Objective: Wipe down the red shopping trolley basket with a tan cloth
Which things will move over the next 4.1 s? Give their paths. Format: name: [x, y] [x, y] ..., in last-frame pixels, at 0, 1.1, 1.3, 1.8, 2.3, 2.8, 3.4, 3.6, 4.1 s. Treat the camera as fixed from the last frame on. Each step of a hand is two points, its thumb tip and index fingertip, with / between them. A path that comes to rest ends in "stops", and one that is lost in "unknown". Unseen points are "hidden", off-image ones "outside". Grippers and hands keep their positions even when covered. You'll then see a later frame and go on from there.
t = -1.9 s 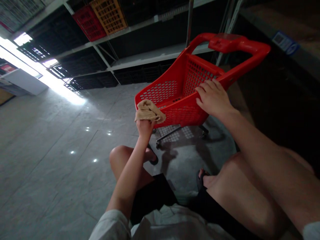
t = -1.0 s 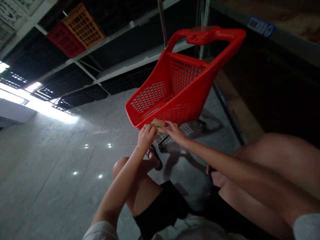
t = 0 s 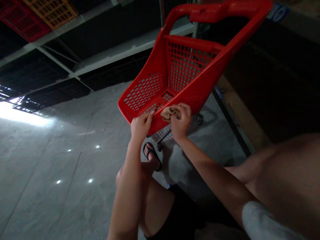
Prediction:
red shopping trolley: [175, 79] [168, 83] [167, 84] [167, 82] [166, 81] [163, 80] [164, 76] stops
tan cloth: [171, 113] [180, 112] [181, 111] [189, 109] [186, 94] [179, 106] [201, 97] [184, 109] [195, 103]
left hand: [152, 112]/[152, 123] [154, 112]/[156, 118] [154, 112]/[156, 117] [155, 112]/[157, 117] [137, 117]/[140, 122] [155, 113]/[155, 120] [156, 109]/[157, 110] [161, 111]/[163, 110] [164, 111]/[168, 108]
right hand: [173, 116]/[168, 108] [175, 117]/[176, 114] unknown

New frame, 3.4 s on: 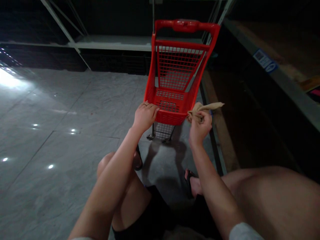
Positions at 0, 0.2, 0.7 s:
tan cloth: [201, 111] [183, 116] [195, 114]
left hand: [158, 109]/[158, 110] [163, 112]/[164, 112] [166, 112]/[169, 111]
right hand: [192, 117]/[194, 115] [179, 124]/[177, 122] [192, 118]/[190, 112]

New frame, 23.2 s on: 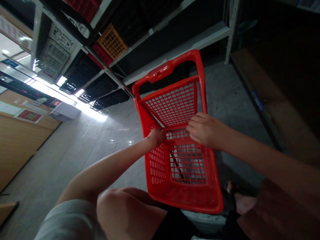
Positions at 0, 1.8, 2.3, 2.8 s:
tan cloth: [162, 135] [158, 139] [160, 147] [149, 115]
left hand: [160, 138]/[161, 138] [160, 140]/[156, 136] [155, 142]/[154, 144] [151, 121]/[152, 119]
right hand: [189, 131]/[192, 134] [192, 132]/[196, 133] [191, 132]/[197, 137] [193, 117]/[191, 116]

